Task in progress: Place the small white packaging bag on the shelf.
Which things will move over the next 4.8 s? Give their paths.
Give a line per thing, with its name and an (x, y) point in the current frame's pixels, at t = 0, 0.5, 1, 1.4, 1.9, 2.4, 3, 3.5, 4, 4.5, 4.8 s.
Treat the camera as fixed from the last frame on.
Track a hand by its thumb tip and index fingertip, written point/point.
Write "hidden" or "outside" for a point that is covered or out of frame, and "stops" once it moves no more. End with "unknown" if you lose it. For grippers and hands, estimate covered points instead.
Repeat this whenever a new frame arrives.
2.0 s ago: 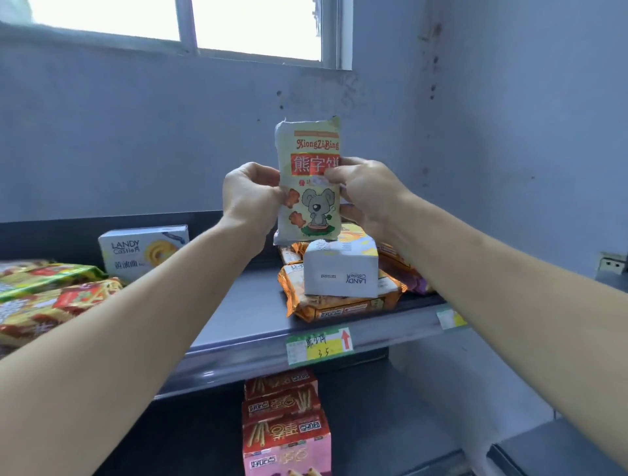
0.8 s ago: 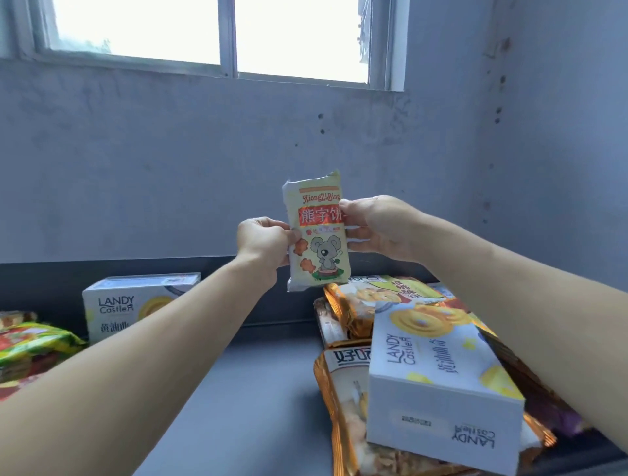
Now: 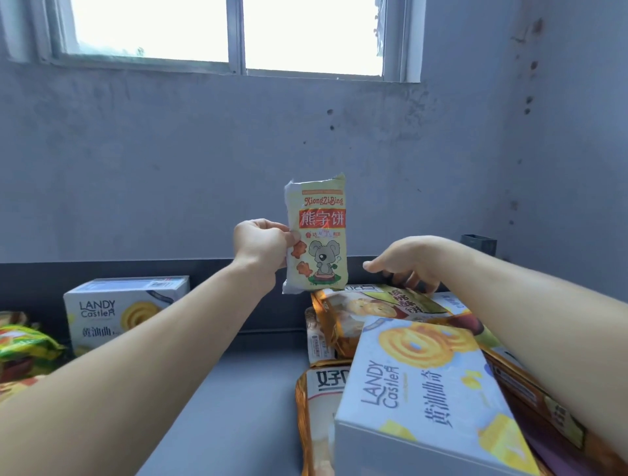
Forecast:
small white koala biscuit bag: (317, 235) (300, 224) (303, 225) (304, 233) (357, 247) (378, 277) (334, 285) (330, 285) (333, 287) (326, 289) (323, 288)
brown walnut cookie bag: (383, 314) (328, 319) (206, 369) stops
left hand: (293, 234)/(289, 233) (276, 221)/(269, 220) (278, 223)/(273, 222) (281, 230)/(275, 229) (333, 248)/(331, 245) (360, 283)/(357, 275) (309, 300)/(312, 293) (305, 299)/(311, 296) (311, 297)/(308, 296) (292, 282)/(302, 282) (296, 283)/(297, 293)
right hand: (363, 269)/(386, 277) (348, 288)/(354, 300) (348, 284)/(367, 287) (341, 282)/(352, 287) (368, 255)/(367, 251) (393, 278)/(389, 274) (347, 290)/(341, 290) (341, 287)/(336, 290) (347, 281)/(346, 290) (340, 285)/(333, 292) (337, 279)/(337, 289)

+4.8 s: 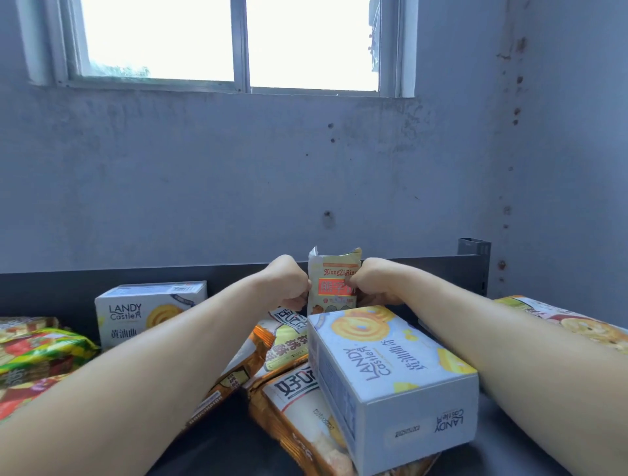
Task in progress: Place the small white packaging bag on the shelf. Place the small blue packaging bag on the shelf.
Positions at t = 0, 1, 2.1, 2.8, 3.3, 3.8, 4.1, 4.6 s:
small blue koala biscuit bag: hidden hidden outside outside outside (246, 226) (305, 209) (330, 239)
left hand: (309, 284)/(310, 293) (274, 262)/(280, 262) outside outside outside (248, 246)/(231, 203) (304, 240)/(296, 214) (324, 268)/(328, 244)
right hand: (346, 280)/(346, 289) (268, 234)/(284, 242) outside outside outside (257, 239)/(268, 209) (314, 227)/(317, 198) (343, 248)/(335, 236)

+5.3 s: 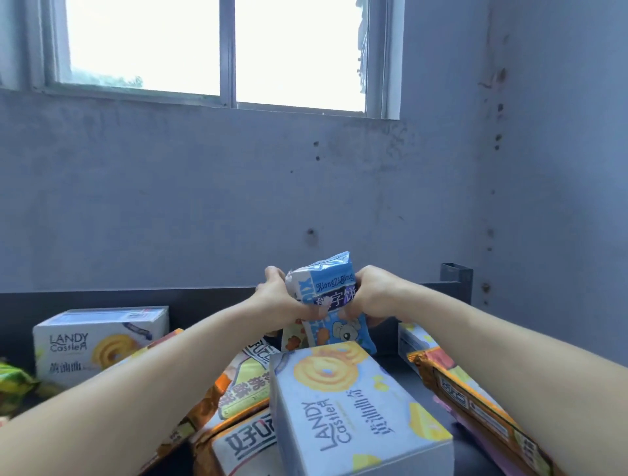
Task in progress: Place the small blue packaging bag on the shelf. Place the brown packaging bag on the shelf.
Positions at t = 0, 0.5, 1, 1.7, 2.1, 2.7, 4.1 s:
small blue koala biscuit bag: (332, 306) (330, 322) (322, 320) (322, 323) (316, 318) stops
brown walnut cookie bag: (182, 393) (182, 393) (182, 393) (182, 393) (182, 393) (182, 393) outside
left hand: (329, 308)/(289, 283) (324, 327)/(317, 327) (313, 326)/(310, 326) (293, 316)/(296, 319) (274, 292)/(277, 293) (46, 409)/(37, 406) outside
right hand: (341, 315)/(337, 304) (339, 352)/(341, 342) (322, 340)/(330, 343) (344, 327)/(354, 324) (297, 288)/(314, 285) (141, 360)/(182, 333) outside

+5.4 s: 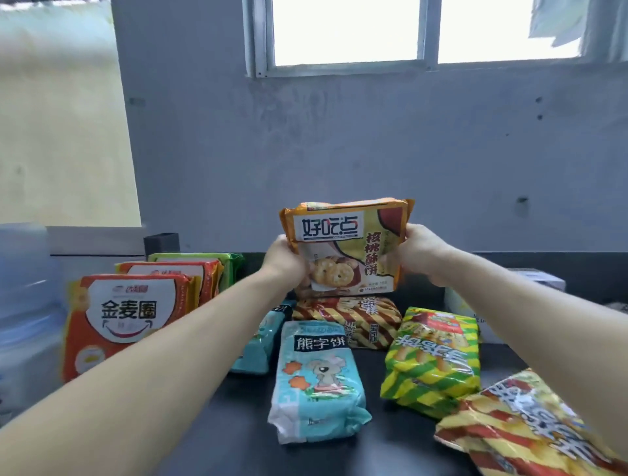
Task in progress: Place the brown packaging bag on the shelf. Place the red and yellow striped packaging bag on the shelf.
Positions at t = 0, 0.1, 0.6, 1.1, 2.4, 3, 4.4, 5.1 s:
brown walnut cookie bag: (346, 248) (346, 251) (350, 260) (347, 246) (342, 287) (370, 309) stops
red and yellow striped biscuit bag: (348, 319) (348, 319) (348, 319) (348, 319) (348, 319) (348, 319) (344, 274) (494, 196)
left hand: (306, 261)/(317, 250) (314, 259)/(311, 253) (339, 256)/(310, 260) (322, 253)/(323, 245) (296, 286)/(298, 280) (303, 281)/(296, 274) (330, 270)/(295, 261) (512, 235)/(457, 248)
right hand: (378, 257)/(372, 241) (378, 259)/(372, 247) (379, 266)/(379, 255) (378, 253)/(374, 234) (389, 295)/(388, 293) (392, 266)/(403, 268) (395, 267)/(389, 239) (547, 206)/(534, 186)

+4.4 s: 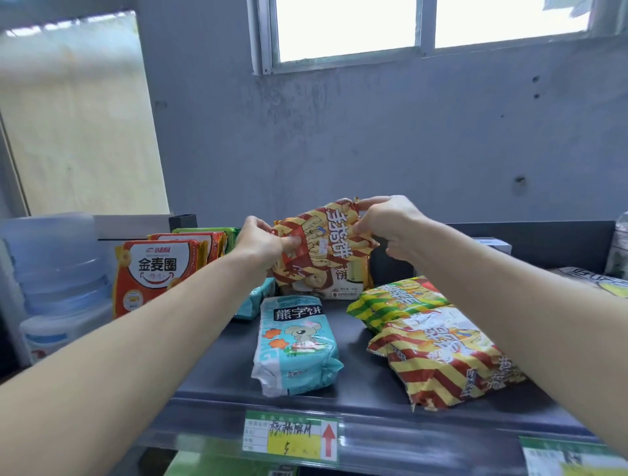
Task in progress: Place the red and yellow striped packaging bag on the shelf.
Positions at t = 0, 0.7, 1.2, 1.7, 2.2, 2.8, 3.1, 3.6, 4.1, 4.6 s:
red and yellow striped biscuit bag: (322, 241) (446, 172) outside outside hidden outside outside outside outside outside
left hand: (302, 235)/(276, 229) (421, 199)/(390, 213) outside/(576, 227) outside unknown
right hand: (350, 231)/(350, 210) (444, 177)/(447, 163) outside outside unknown

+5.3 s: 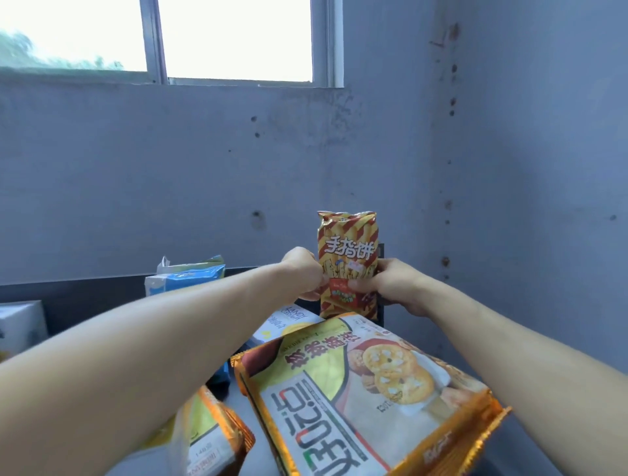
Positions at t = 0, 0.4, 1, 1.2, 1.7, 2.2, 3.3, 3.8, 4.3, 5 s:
red and yellow striped biscuit bag: (348, 265) (326, 280) (316, 285) stops
brown walnut cookie bag: (368, 398) (368, 398) (368, 398) (368, 398) (368, 398) (368, 398) (365, 390) (363, 373) (364, 335) outside
left hand: (326, 275)/(328, 276) (306, 301)/(305, 302) (294, 293)/(292, 295) (300, 290)/(291, 294) (314, 273)/(303, 277) (337, 337)/(298, 328) unknown
right hand: (344, 284)/(349, 274) (330, 300)/(331, 292) (327, 305)/(326, 298) (331, 305)/(337, 303) (339, 267)/(346, 280) (367, 296)/(381, 301) (361, 363)/(434, 386) (368, 344)/(408, 360) (398, 315)/(410, 333) outside

